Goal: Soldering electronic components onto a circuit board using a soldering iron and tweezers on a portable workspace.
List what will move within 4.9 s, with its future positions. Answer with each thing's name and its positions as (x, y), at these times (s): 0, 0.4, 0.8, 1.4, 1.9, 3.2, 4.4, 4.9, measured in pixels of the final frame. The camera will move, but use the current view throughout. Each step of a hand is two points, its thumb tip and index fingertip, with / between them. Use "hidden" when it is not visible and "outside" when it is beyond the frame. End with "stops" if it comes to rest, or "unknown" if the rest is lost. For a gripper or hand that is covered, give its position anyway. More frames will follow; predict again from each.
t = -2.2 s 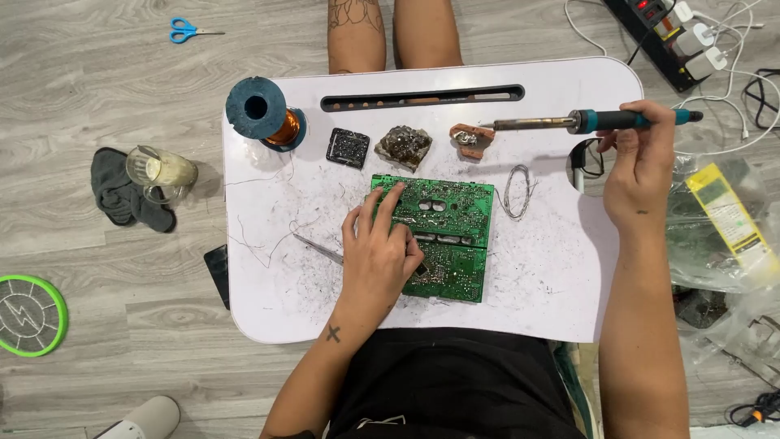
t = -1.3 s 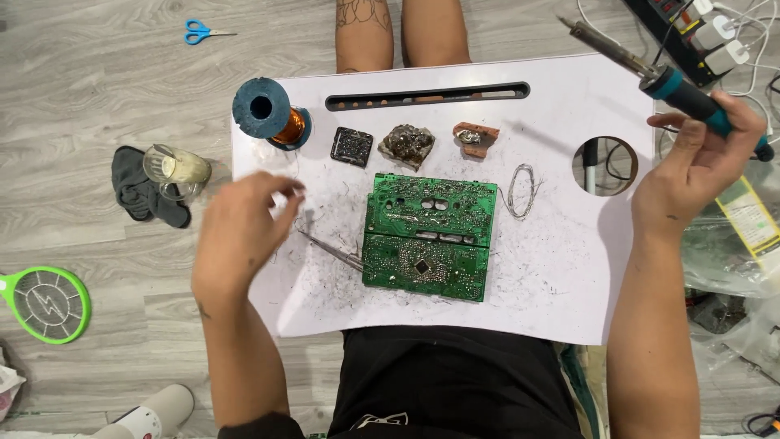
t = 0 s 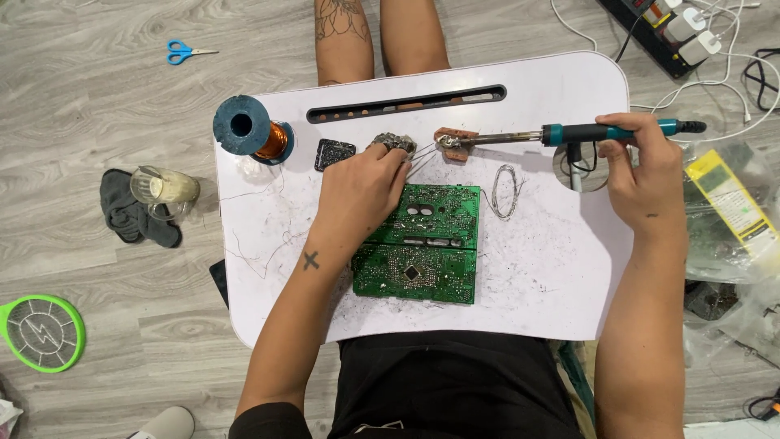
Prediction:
metal tweezers: (418, 156) (420, 156) (420, 156) (421, 157) (420, 157) (386, 173) (382, 176) (393, 182)
left hand: (403, 161)/(398, 158) (408, 161)/(404, 154) (407, 156)/(405, 152) (412, 158)/(411, 149) (412, 160)/(410, 151) (367, 181)/(369, 173) (367, 184)/(366, 179) (377, 190)/(376, 183)

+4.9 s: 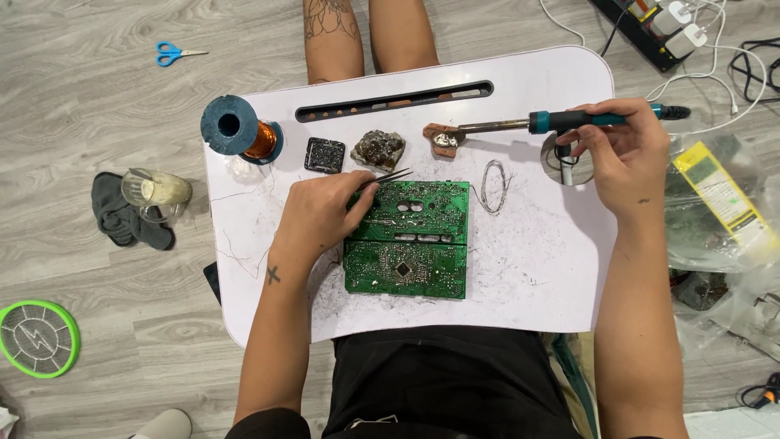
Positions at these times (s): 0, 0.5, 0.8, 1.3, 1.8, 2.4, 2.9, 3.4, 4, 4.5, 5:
metal tweezers: (386, 178) (392, 176) (390, 176) (398, 167) (409, 168) stops
left hand: (370, 186)/(369, 179) (378, 181)/(379, 172) (378, 181)/(378, 172) (385, 173)/(383, 166) (400, 173)/(399, 164) (400, 164)/(398, 156) (401, 165)/(399, 158) (401, 164)/(400, 160) stops
right hand: (580, 129)/(597, 110) (572, 132)/(584, 102) (582, 135)/(581, 111) (581, 141)/(580, 113) (596, 140)/(599, 114) (592, 139)/(595, 115) (593, 138)/(593, 114) stops

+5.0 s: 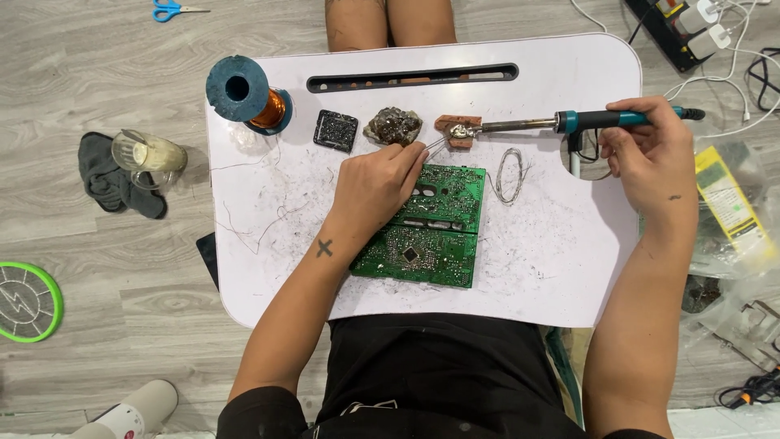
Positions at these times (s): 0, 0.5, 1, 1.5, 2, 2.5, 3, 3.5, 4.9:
teal soldering iron: (584, 121) (581, 120) (587, 108) (609, 98) (594, 98) (590, 109) (595, 107) stops
left hand: (419, 149)/(417, 149) (421, 152)/(420, 149) (422, 150)/(421, 148) (430, 149)/(427, 144) (420, 154)/(420, 148) (421, 156)/(419, 152) (415, 151)/(415, 145) (407, 149)/(405, 146) (406, 147)/(404, 140)
right hand: (610, 137)/(615, 106) (603, 135)/(611, 107) (610, 104)/(646, 87) (631, 87)/(684, 107) (616, 84)/(684, 88) (610, 92)/(639, 90) (627, 92)/(649, 86) (634, 91)/(656, 86) (629, 91)/(649, 86)

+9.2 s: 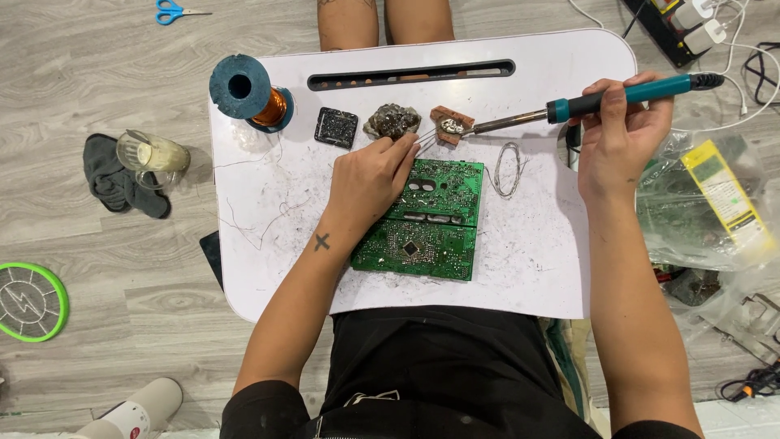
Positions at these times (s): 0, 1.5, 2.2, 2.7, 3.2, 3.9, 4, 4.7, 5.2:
right hand: (616, 90)/(633, 83) (606, 101)/(637, 87) (606, 100)/(642, 84) (604, 97)/(642, 83) (604, 104)/(644, 88) stops

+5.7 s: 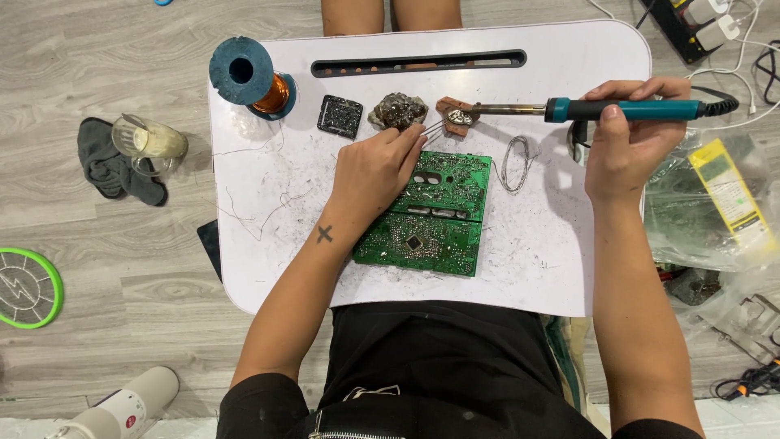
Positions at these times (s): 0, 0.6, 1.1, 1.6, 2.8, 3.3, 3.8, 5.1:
right hand: (608, 106)/(645, 95) (610, 125)/(637, 101) (609, 125)/(640, 99) (598, 123)/(632, 103) (620, 120)/(647, 98) (626, 123)/(654, 102) (622, 122)/(651, 103) (623, 114)/(651, 94)

